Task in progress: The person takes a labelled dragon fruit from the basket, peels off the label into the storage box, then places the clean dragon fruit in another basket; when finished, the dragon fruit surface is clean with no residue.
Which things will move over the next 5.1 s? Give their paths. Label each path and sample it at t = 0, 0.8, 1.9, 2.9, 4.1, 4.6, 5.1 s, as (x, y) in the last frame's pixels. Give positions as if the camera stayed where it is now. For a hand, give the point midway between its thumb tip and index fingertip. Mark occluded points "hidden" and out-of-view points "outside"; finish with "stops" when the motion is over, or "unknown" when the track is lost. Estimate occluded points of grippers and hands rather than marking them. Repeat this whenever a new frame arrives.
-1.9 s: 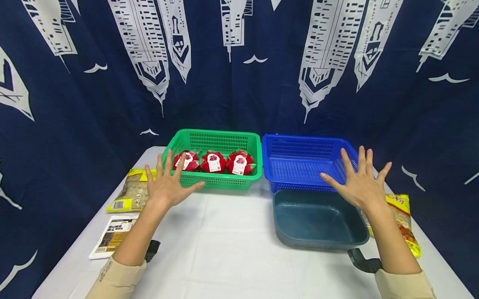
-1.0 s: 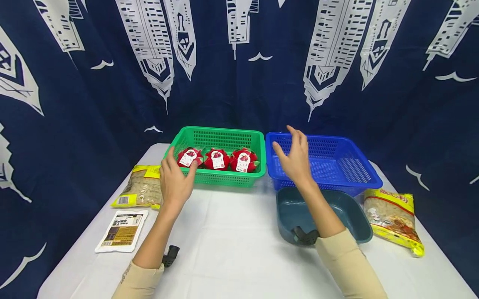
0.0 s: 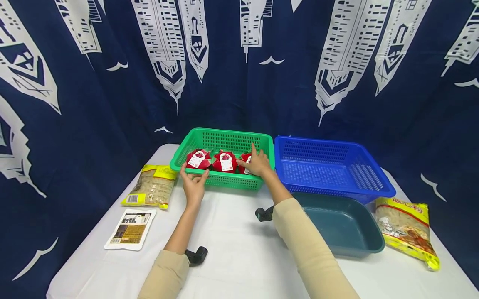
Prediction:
red dragon fruit: (249, 164) (249, 164) (252, 158) (254, 223) (237, 216) (232, 216) (232, 217)
white fruit label sticker: (248, 166) (248, 166) (252, 158) (263, 229) (247, 218) (242, 216) (242, 215)
left hand: (201, 166) (201, 166) (201, 166) (202, 166) (225, 173) (242, 211) (243, 213)
right hand: (251, 151) (251, 155) (253, 148) (252, 224) (253, 216) (253, 209) (256, 213)

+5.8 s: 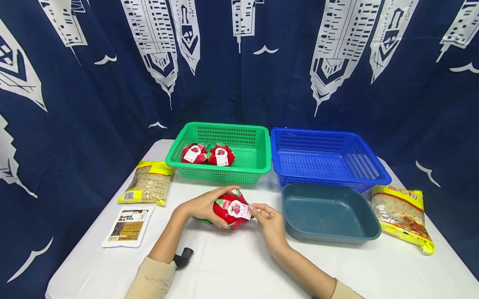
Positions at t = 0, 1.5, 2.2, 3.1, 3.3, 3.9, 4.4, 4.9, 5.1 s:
red dragon fruit: (228, 210) (230, 209) (230, 210) (232, 209) (252, 180) (310, 119) (313, 146) (305, 157) (305, 157)
white fruit label sticker: (239, 210) (306, 216) stops
left hand: (239, 206) (239, 206) (238, 207) (232, 201) (249, 175) (310, 119) (316, 142) (308, 151) (305, 151)
right hand: (255, 207) (310, 211) (310, 216) (377, 164) (375, 170) stops

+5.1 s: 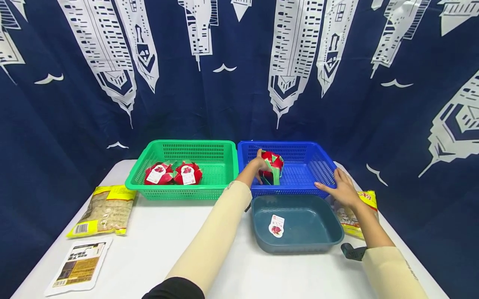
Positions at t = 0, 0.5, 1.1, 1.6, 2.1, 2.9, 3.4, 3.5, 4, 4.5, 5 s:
red dragon fruit: (272, 166) (272, 165) (272, 164) (298, 149) (300, 164) (297, 168) stops
red dragon fruit: (188, 174) (188, 174) (188, 174) (188, 174) (188, 174) (188, 174) (188, 174) (188, 174) (188, 174) (184, 174) (190, 164)
left hand: (271, 160) (276, 158) (277, 160) (300, 146) (302, 159) (290, 140) (167, 131) (148, 144) (150, 180) stops

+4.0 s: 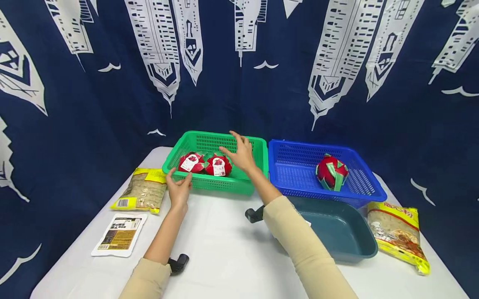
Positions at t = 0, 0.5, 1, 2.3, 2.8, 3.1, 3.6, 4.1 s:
red dragon fruit: (219, 166) (217, 166) (224, 158) (232, 229) (228, 222) stops
white fruit label sticker: (219, 168) (218, 167) (224, 159) (240, 232) (241, 222) stops
left hand: (187, 169) (186, 171) (186, 171) (187, 170) (188, 169) (183, 171) (236, 208) (241, 217)
right hand: (232, 139) (219, 158) (226, 148) (242, 219) (244, 218) (245, 217) (246, 216) (253, 211)

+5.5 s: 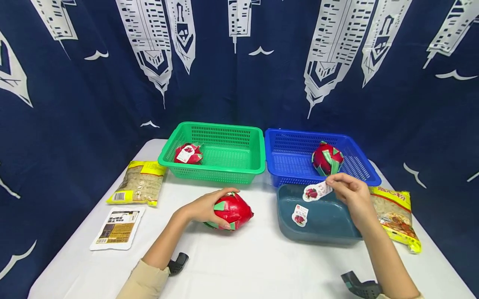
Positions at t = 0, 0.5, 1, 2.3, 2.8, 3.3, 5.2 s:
red dragon fruit: (231, 210) (231, 210) (231, 210) (227, 214) (278, 125) (300, 136) (293, 160)
white fruit label sticker: (317, 191) (318, 216) stops
left hand: (240, 208) (240, 208) (240, 207) (231, 208) (279, 125) (304, 134) (195, 126)
right hand: (328, 183) (322, 206) (319, 213) (368, 162) (368, 169) (367, 170) (351, 156)

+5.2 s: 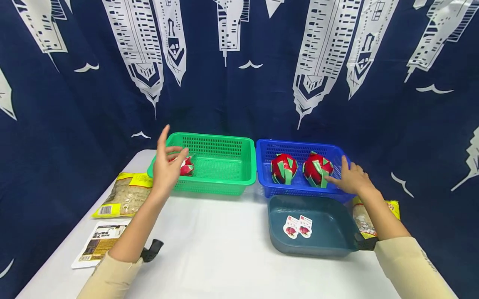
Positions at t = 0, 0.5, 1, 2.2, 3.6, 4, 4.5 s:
red dragon fruit: (184, 166) (184, 166) (175, 166) (207, 157) (219, 222) stops
white fruit label sticker: (176, 165) (176, 165) (172, 167) (210, 162) (230, 222) stops
left hand: (185, 138) (165, 173) (164, 173) (167, 173) (174, 174) (212, 184) (232, 221)
right hand: (339, 165) (225, 128) (183, 151) (214, 153) (239, 215) (240, 215) (245, 220)

